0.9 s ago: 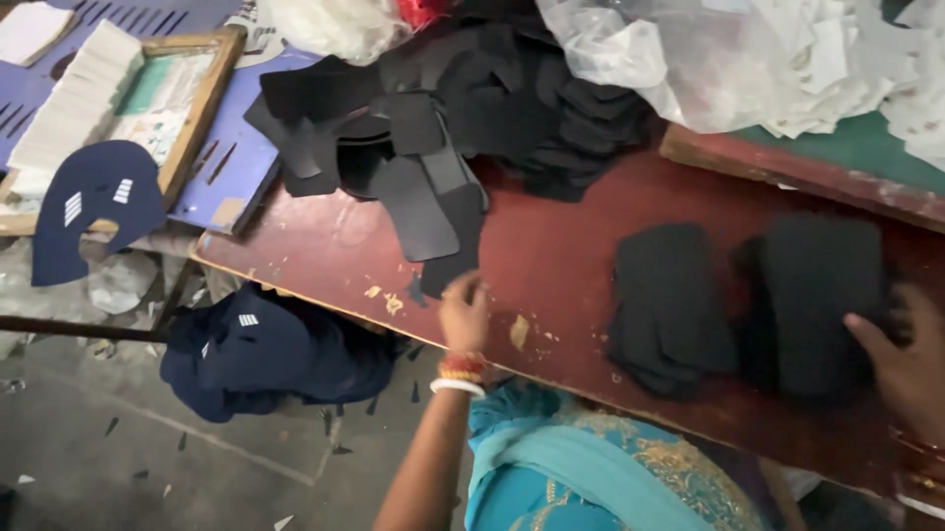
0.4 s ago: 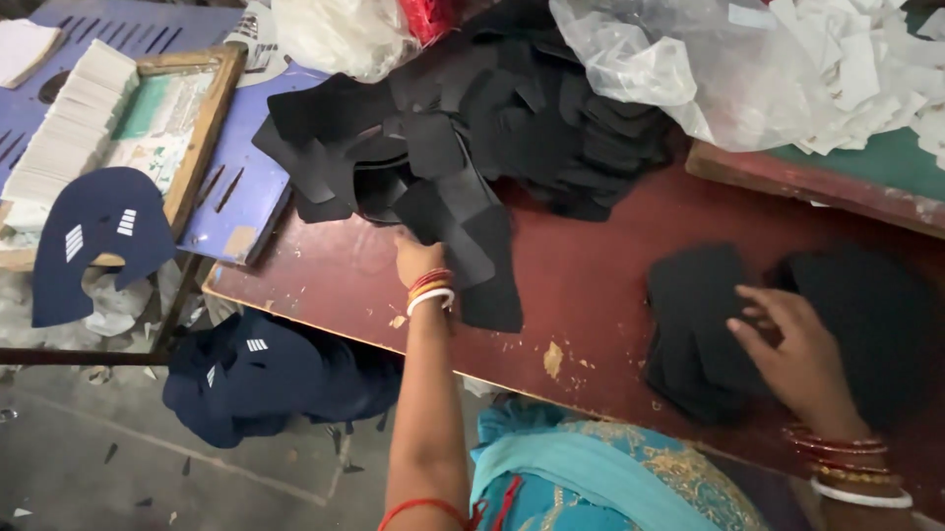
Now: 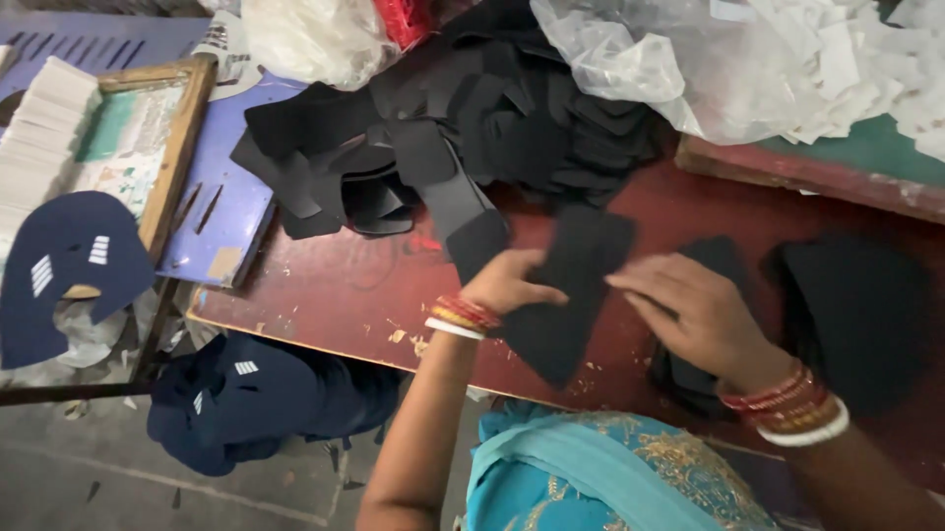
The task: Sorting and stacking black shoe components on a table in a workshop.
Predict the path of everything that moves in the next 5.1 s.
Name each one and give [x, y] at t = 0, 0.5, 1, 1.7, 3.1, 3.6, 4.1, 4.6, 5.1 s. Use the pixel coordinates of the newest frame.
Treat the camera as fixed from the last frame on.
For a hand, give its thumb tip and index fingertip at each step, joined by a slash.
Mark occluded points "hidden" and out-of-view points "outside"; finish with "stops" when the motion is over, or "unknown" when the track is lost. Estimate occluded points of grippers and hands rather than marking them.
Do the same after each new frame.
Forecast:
black shoe panel: [570, 292] [719, 281] [879, 316] [879, 316] [879, 316] [879, 316] [879, 316] hidden hidden
black shoe panel: [480, 254] [493, 270] [491, 265] [643, 304] hidden hidden hidden hidden hidden
black shoe panel: hidden hidden hidden hidden hidden [660, 281] [687, 285] [828, 276] [855, 320]
black shoe panel: hidden hidden hidden hidden hidden hidden hidden [660, 281] [689, 293]
left hand: [562, 292]/[553, 270] [486, 279]/[460, 258] [487, 283]/[433, 237] [590, 318]/[615, 321] [532, 210]/[527, 198] [619, 284]/[646, 298] [635, 279]/[658, 289] [620, 273]/[639, 280] [651, 290]/[660, 295]
right hand: [629, 300]/[616, 274] [776, 300]/[773, 283] [943, 335]/outside [672, 318]/[651, 305] [678, 328]/[679, 297] [669, 280]/[679, 275] [708, 279]/[729, 298] [850, 268]/[864, 314] [721, 306]/[748, 296]

